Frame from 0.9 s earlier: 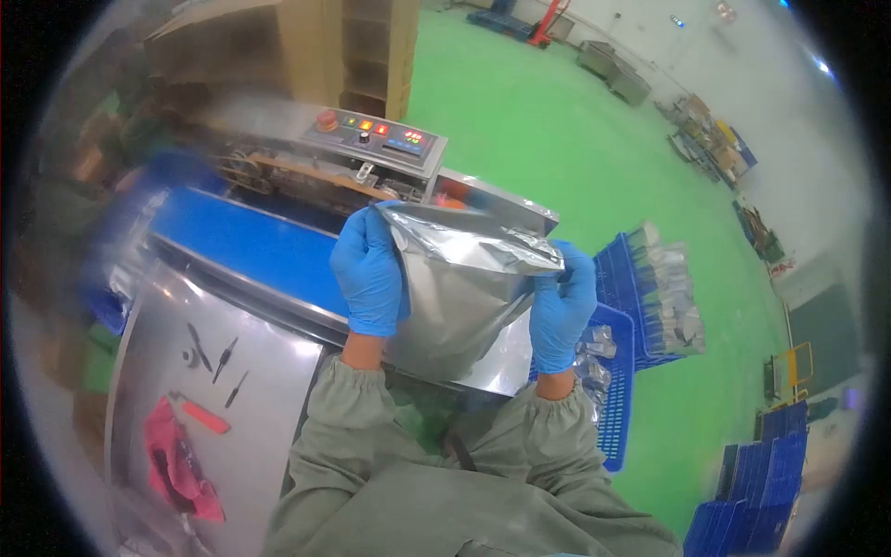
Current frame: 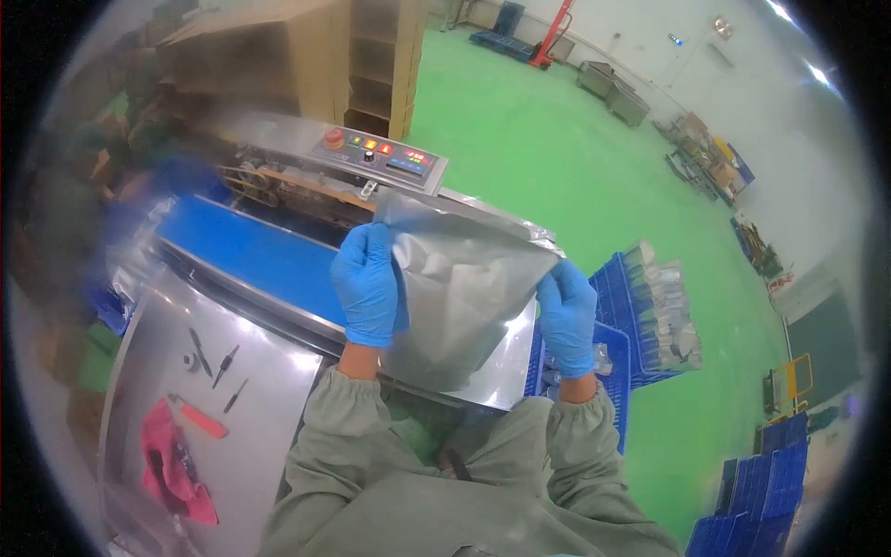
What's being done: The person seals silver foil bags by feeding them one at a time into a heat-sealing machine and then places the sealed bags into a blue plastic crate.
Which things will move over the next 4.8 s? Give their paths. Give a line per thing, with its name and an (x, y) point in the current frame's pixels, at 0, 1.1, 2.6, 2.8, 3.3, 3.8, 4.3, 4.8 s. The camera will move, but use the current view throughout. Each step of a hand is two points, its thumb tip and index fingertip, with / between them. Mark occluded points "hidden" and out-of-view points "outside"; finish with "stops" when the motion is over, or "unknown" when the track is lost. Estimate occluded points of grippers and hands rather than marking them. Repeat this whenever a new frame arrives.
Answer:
silver foil bag: (459, 285) (437, 318) (286, 249) (267, 246) (267, 246) hidden hidden hidden
silver foil bag: hidden hidden hidden (554, 456) (617, 386) (535, 354) (553, 348) (511, 344)
left hand: (379, 228)/(389, 232) (394, 247)/(397, 258) (295, 365)/(275, 331) (300, 364)/(287, 333) (556, 409)/(565, 367) (519, 386)/(504, 345) (540, 370)/(537, 365) (546, 366)/(543, 356)
right hand: (543, 277)/(538, 274) (506, 287)/(496, 300) (546, 471)/(551, 473) (572, 447)/(574, 448) (665, 380)/(655, 370) (577, 314)/(574, 331) (589, 299)/(575, 291) (557, 311)/(556, 297)

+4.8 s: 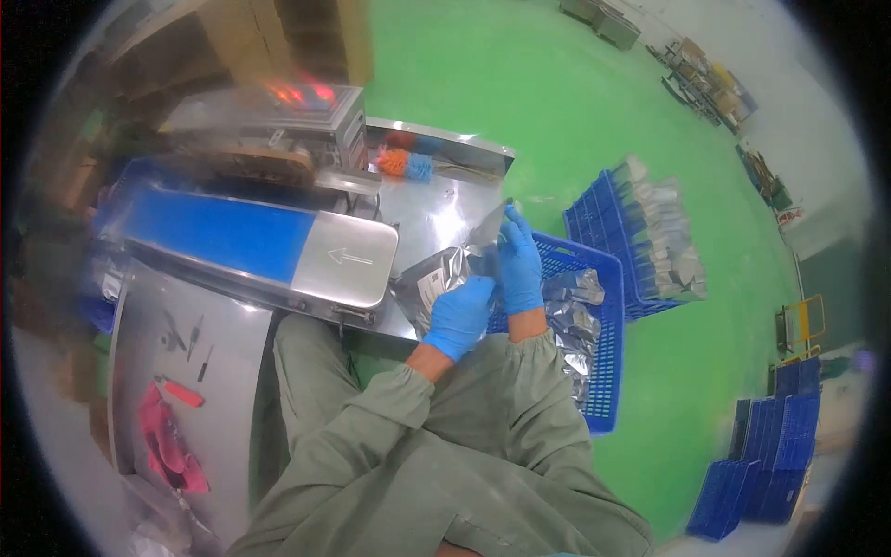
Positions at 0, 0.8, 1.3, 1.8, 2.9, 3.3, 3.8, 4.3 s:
silver foil bag: (450, 276) (425, 298) (399, 335) (406, 335) (342, 251) (285, 247) (250, 224) (250, 224)
left hand: (491, 298)/(488, 287) (394, 332)/(398, 318) (350, 321)/(353, 317) (359, 354)/(362, 329) (300, 193)/(308, 200) (252, 184)/(255, 189) (249, 331)/(211, 308) (319, 391)/(304, 361)
right hand: (502, 233)/(501, 217) (447, 257)/(434, 234) (444, 338)/(437, 325) (476, 329)/(472, 328) (410, 209)/(409, 221) (404, 220)/(398, 225) (552, 396)/(556, 396) (518, 408)/(524, 411)

